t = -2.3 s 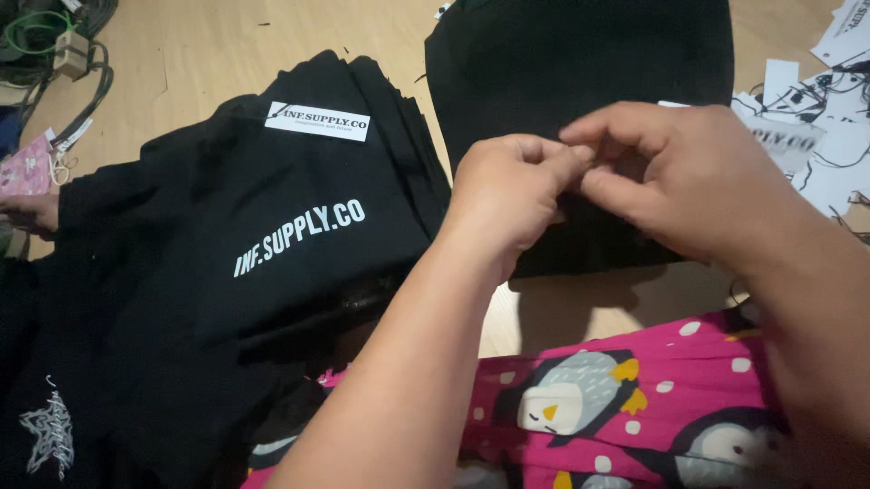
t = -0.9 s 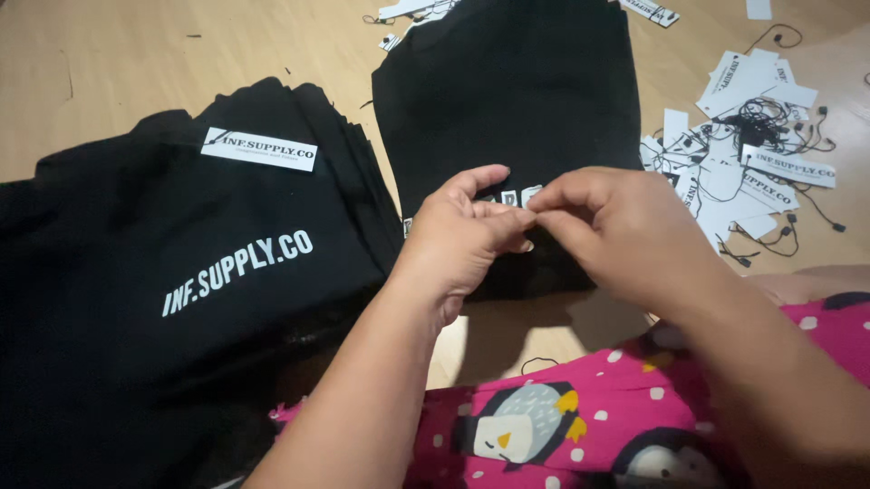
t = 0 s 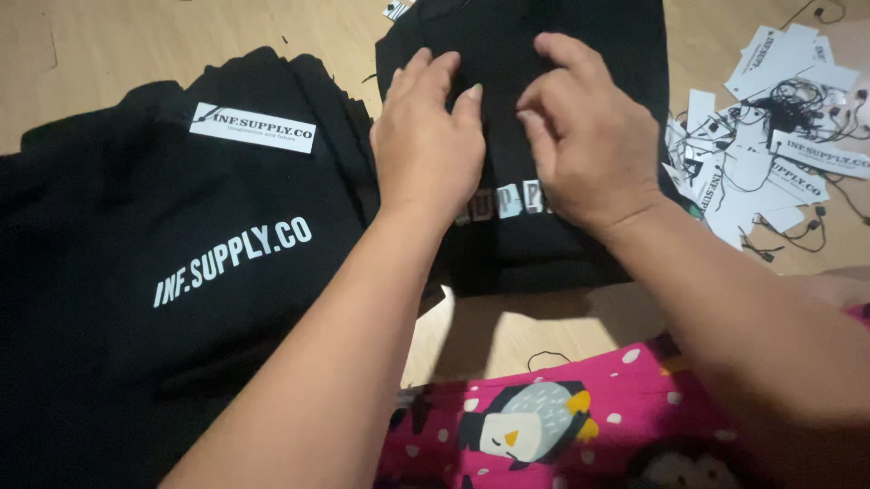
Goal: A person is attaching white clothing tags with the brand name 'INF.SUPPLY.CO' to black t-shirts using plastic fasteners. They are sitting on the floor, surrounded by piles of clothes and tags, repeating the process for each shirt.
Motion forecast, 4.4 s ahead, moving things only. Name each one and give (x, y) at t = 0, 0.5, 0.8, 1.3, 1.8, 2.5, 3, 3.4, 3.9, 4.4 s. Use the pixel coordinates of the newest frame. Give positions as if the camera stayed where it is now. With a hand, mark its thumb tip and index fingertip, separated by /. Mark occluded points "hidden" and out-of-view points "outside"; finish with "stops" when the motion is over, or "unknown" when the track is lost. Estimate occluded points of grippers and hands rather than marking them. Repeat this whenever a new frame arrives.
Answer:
black t-shirt with cut-out style lettering: (514, 129) (514, 129) (534, 127) (541, 126) (556, 166) (588, 191) (588, 191) (577, 175) (565, 181) (562, 180)
left hand: (475, 89)/(458, 55) (544, 121)/(501, 58) (619, 291)/(599, 170) (615, 252)/(625, 197) (696, 297)/(678, 279) (611, 86)/(592, 36) (590, 69)/(572, 16) (592, 78)/(560, 20) (577, 74)/(552, 54) (587, 74)/(567, 24)
right hand: (535, 105)/(530, 95) (570, 117)/(564, 110) (590, 119)/(584, 118) (616, 119)/(607, 118) (655, 75)/(647, 64) (627, 90)/(613, 83) (622, 69)/(611, 72) (607, 50)/(597, 45) (608, 67)/(597, 67) (614, 75)/(602, 78)

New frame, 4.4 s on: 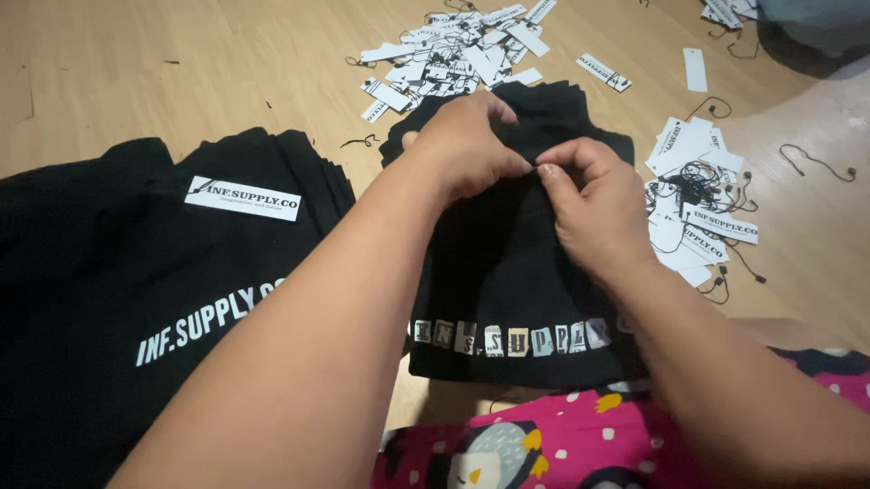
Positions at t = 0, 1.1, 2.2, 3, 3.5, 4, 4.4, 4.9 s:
left hand: (527, 167)/(511, 125) (532, 156)/(507, 123) (523, 158)/(497, 121) (515, 157)/(491, 121) (512, 152)/(486, 124) (505, 154)/(482, 122) (497, 160)/(480, 122) (498, 162)/(486, 127)
right hand: (548, 167)/(540, 168) (535, 164)/(535, 156) (528, 165)/(526, 153) (525, 168)/(523, 163) (519, 171)/(521, 162) (525, 158)/(521, 150) (519, 176)/(520, 159) (514, 170)/(512, 158)

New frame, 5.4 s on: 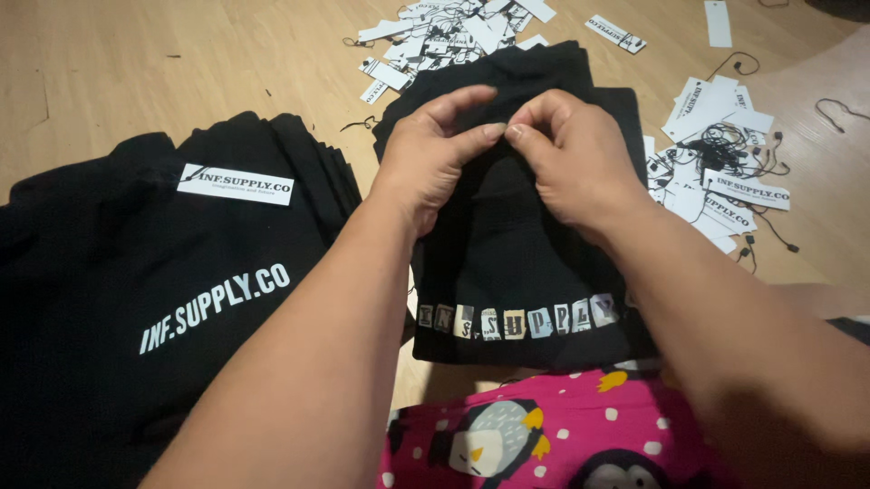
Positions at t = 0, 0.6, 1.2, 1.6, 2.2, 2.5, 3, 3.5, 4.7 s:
left hand: (503, 132)/(495, 98) (507, 134)/(496, 95) (510, 136)/(505, 116) (505, 134)/(509, 144) (497, 131)/(507, 143) (495, 135)/(502, 138) (491, 126)/(496, 144) (493, 133)/(499, 141) (497, 129)/(506, 138)
right hand: (513, 129)/(515, 139) (512, 142)/(512, 129) (509, 134)/(520, 137) (517, 146)/(513, 124) (516, 144)/(514, 130) (503, 142)/(502, 129) (507, 144)/(503, 135) (504, 137)/(502, 133) (510, 137)/(516, 134)

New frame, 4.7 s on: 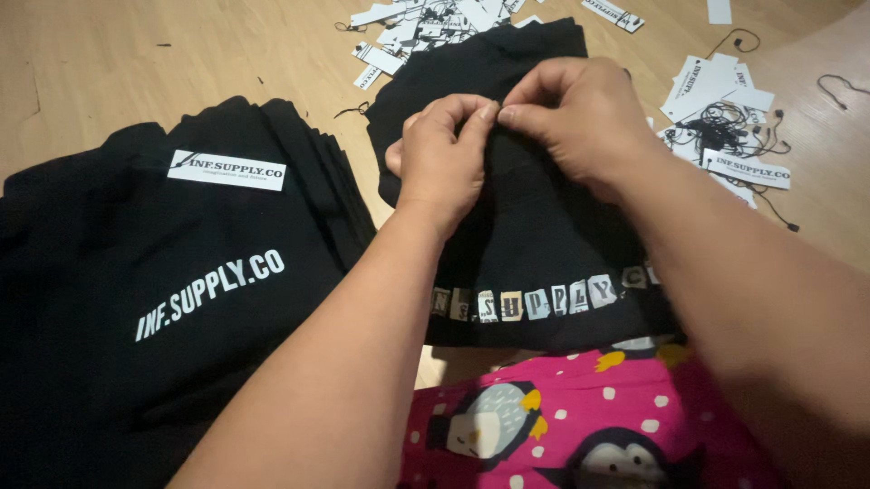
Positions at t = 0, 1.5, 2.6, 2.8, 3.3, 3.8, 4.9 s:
right hand: (504, 116)/(511, 112) (497, 116)/(497, 106) (500, 112)/(503, 114) (507, 113)/(505, 114) (503, 124)/(500, 104) (497, 119)/(491, 106) (510, 126)/(509, 120)

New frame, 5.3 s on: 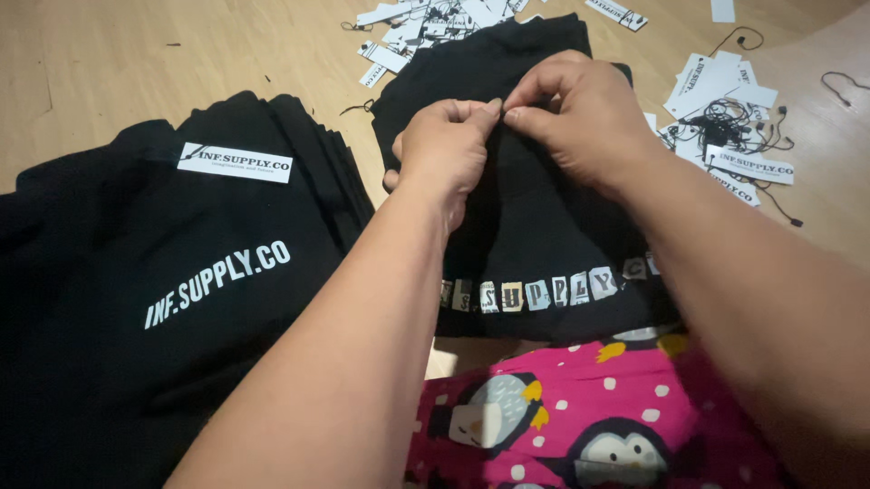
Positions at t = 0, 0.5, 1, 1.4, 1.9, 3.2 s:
left hand: (497, 99)/(499, 118) (497, 96)/(498, 130) (491, 96)/(489, 121) (484, 111)/(490, 112) (489, 110)/(490, 110) (493, 99)/(493, 123)

